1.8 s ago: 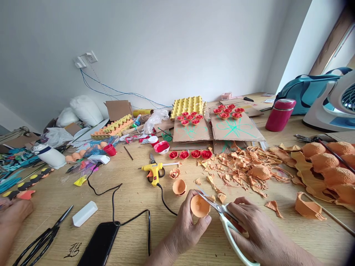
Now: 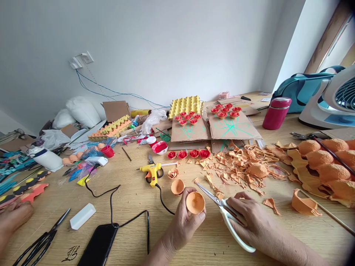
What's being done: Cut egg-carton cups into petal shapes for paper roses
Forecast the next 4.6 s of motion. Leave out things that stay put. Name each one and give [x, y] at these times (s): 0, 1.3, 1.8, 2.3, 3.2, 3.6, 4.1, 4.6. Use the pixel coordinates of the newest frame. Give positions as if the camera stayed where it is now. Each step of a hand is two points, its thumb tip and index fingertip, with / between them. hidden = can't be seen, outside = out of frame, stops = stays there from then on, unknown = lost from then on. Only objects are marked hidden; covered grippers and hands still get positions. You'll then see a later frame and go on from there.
left hand: [206, 213]/[200, 197] [194, 199]/[203, 194] [187, 192]/[203, 203] [188, 193]/[204, 204] [189, 195]/[203, 203] [192, 196]/[203, 203] [196, 200]/[204, 198] [203, 203]/[200, 190]
right hand: [227, 214]/[233, 223] [226, 214]/[231, 223] [229, 217]/[228, 213] [225, 216]/[233, 219] [225, 218]/[231, 221] [225, 218]/[234, 225] [224, 215]/[231, 224] [224, 216]/[230, 225]

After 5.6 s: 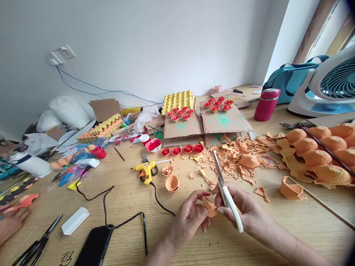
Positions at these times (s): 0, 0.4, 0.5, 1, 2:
orange egg-carton cup: [210, 208] [214, 216] [215, 218] stops
left hand: [208, 209]/[211, 198] [206, 208]/[210, 208] [206, 208]/[212, 210] [204, 208]/[207, 213] [205, 208]/[210, 212]

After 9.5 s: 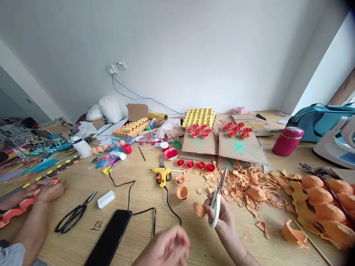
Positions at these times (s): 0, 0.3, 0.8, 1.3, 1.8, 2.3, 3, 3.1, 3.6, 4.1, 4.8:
white-handled scissors: [217, 194] [226, 195] [227, 198] [216, 203] [209, 210] [213, 205] [214, 200] [213, 200] [215, 205] [213, 206] [210, 207]
orange egg-carton cup: [200, 210] [206, 207] [198, 201] [198, 199] [195, 196] [193, 197] [194, 196] [196, 198] [197, 203] [195, 198] [194, 197]
left hand: [186, 232]/[188, 228] [210, 207]/[208, 199] [198, 201]/[201, 195] [197, 203]/[199, 191] [193, 199]/[195, 189] [189, 194]/[196, 189] [195, 201]/[196, 187] [196, 203]/[198, 190] [196, 205]/[198, 192] [193, 203]/[195, 190] [191, 200]/[193, 189]
right hand: [206, 205]/[208, 199] [212, 205]/[215, 201] [213, 207]/[215, 204] [214, 217]/[215, 215] [213, 222]/[215, 223] [214, 215]/[217, 219] [214, 209]/[220, 216] stops

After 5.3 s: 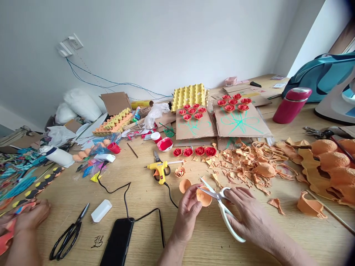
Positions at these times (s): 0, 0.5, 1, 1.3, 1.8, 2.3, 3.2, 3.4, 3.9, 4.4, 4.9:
orange egg-carton cup: [204, 197] [206, 201] [206, 202] [205, 202] [202, 203] [203, 206] [201, 199] [206, 203] [204, 203] [202, 201] [204, 204]
left hand: [201, 202]/[201, 187] [203, 205]/[204, 190] [202, 206]/[203, 193] [200, 205]/[202, 192] [195, 201]/[198, 193] [195, 201]/[201, 197] [202, 208]/[200, 191] [207, 214]/[205, 196] [202, 211]/[201, 194] [195, 206]/[199, 191] [199, 209]/[202, 195]
right hand: [225, 210]/[222, 204] [226, 212]/[221, 204] [225, 213]/[225, 210] [225, 213]/[230, 215] [226, 213]/[230, 216] [225, 216]/[230, 218] [224, 211]/[230, 215] [223, 211]/[227, 211] [224, 215]/[231, 218] [224, 217]/[233, 223] [224, 213]/[228, 215]

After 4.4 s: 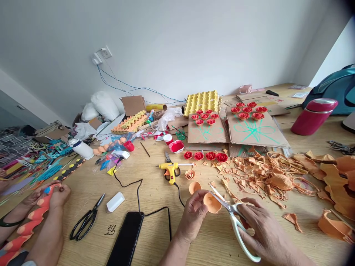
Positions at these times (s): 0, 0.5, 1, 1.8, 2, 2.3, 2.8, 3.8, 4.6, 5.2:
orange egg-carton cup: [212, 203] [215, 206] [214, 205] [214, 206] [213, 207] [211, 206] [212, 199] [212, 201] [205, 197] [202, 195]
left hand: [207, 207]/[210, 193] [210, 210]/[213, 198] [206, 206]/[211, 197] [207, 203]/[212, 199] [206, 203]/[212, 199] [203, 199]/[209, 197] [215, 213]/[209, 191] [215, 210]/[212, 194] [212, 204]/[211, 190] [206, 201]/[207, 189]
right hand: [234, 223]/[243, 230] [234, 219]/[238, 221] [234, 223]/[242, 228] [233, 220]/[237, 222] [233, 221]/[238, 226] [231, 223]/[240, 229] [232, 217]/[240, 225] [233, 218]/[240, 225] [232, 214]/[235, 218] [232, 216]/[233, 217]

